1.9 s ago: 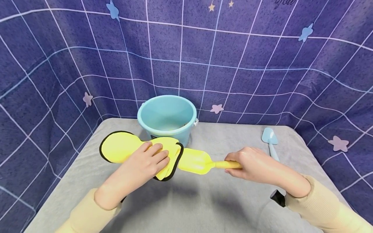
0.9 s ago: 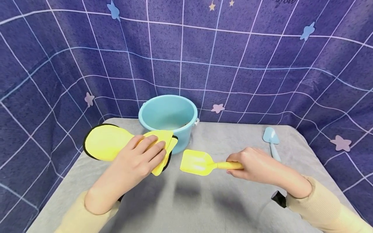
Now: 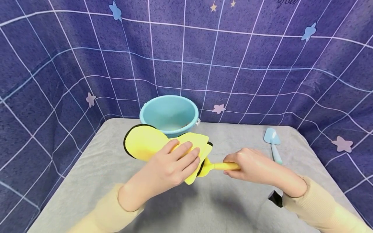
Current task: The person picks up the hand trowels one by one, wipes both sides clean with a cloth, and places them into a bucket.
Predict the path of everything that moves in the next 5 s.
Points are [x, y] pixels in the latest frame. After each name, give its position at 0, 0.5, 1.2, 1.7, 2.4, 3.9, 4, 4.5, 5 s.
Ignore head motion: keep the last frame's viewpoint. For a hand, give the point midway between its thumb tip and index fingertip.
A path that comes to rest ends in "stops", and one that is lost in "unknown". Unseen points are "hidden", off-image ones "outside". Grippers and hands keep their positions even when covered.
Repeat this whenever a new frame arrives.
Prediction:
yellow cloth with black trim: [169, 148] [176, 152] [178, 153] [178, 154] [171, 156] [149, 157] [145, 158] [136, 158] [136, 153]
left hand: [189, 156] [195, 161] [195, 163] [195, 163] [187, 165] [164, 161] [162, 161] [155, 159] [153, 154]

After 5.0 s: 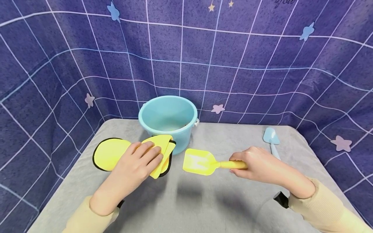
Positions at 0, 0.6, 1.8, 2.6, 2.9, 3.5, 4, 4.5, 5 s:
yellow cloth with black trim: [135, 154] [143, 148] [175, 152] [177, 156] [176, 157] [175, 159] [173, 160] [170, 161] [164, 161]
left hand: [151, 155] [161, 149] [195, 159] [196, 165] [195, 165] [191, 165] [186, 165] [180, 164] [174, 163]

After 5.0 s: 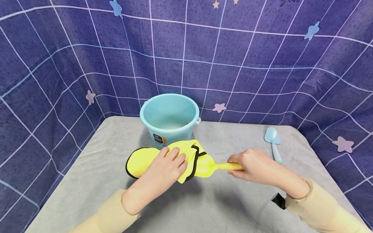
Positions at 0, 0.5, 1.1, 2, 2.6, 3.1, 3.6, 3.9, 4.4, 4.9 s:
yellow cloth with black trim: [166, 160] [162, 160] [153, 164] [178, 171] [185, 170] [193, 169] [195, 170] [195, 171] [194, 171] [188, 170]
yellow toy trowel: [213, 166] [214, 167] [218, 164] [217, 153] [213, 152] [212, 153] [210, 154] stops
left hand: [176, 162] [171, 159] [163, 158] [174, 157] [180, 151] [187, 150] [186, 147] [187, 149] [186, 150] [182, 149]
right hand: [226, 170] [227, 172] [229, 170] [230, 161] [225, 160] [224, 161] [221, 161] stops

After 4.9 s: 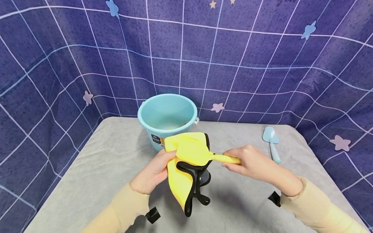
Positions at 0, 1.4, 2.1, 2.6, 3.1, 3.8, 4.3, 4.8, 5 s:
yellow cloth with black trim: [186, 170] [166, 167] [158, 166] [164, 168] [175, 171] [191, 173] stops
yellow toy trowel: [209, 156] [214, 159] [219, 159] [219, 155] [212, 155] [208, 157] stops
left hand: [180, 149] [160, 149] [150, 150] [159, 155] [173, 156] [187, 152] unknown
right hand: [219, 164] [227, 166] [229, 165] [230, 162] [224, 162] [220, 162] stops

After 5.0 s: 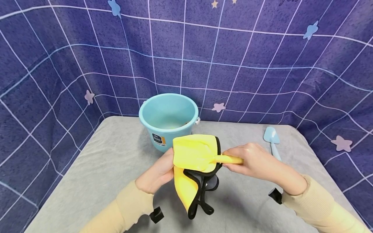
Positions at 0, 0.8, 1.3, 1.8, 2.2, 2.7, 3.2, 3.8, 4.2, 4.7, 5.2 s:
yellow cloth with black trim: [194, 173] [184, 172] [176, 169] [169, 168] [163, 167] [160, 167] [158, 167] [168, 167] [182, 171] [189, 173] [198, 175]
yellow toy trowel: [209, 158] [211, 159] [213, 160] [214, 160] [215, 161] [216, 162] [218, 160] [215, 158] [211, 158] stops
left hand: [187, 149] [180, 152] [173, 151] [163, 150] [157, 151] [152, 151] [150, 152] [165, 153] [181, 152] unknown
right hand: [219, 163] [224, 164] [226, 166] [227, 166] [227, 166] [228, 167] [229, 166] [227, 164] [223, 163] stops

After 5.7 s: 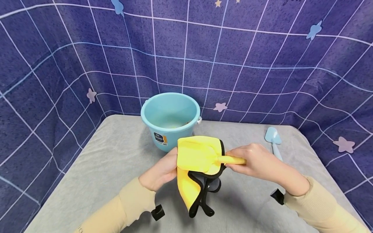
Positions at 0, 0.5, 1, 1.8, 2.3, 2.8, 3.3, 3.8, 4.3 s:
yellow cloth with black trim: [197, 174] [191, 173] [182, 171] [172, 167] [165, 164] [162, 160] [161, 157] [163, 158] [169, 159]
yellow toy trowel: [212, 159] [213, 159] [214, 160] [215, 160] [216, 160] [217, 161] [218, 154] [216, 142] [210, 131]
left hand: [192, 151] [186, 152] [180, 151] [167, 150] [161, 149] [156, 146] [155, 149] [155, 149] [161, 153]
right hand: [223, 164] [224, 164] [226, 165] [227, 165] [228, 165] [230, 165] [230, 160] [228, 148] [221, 137]

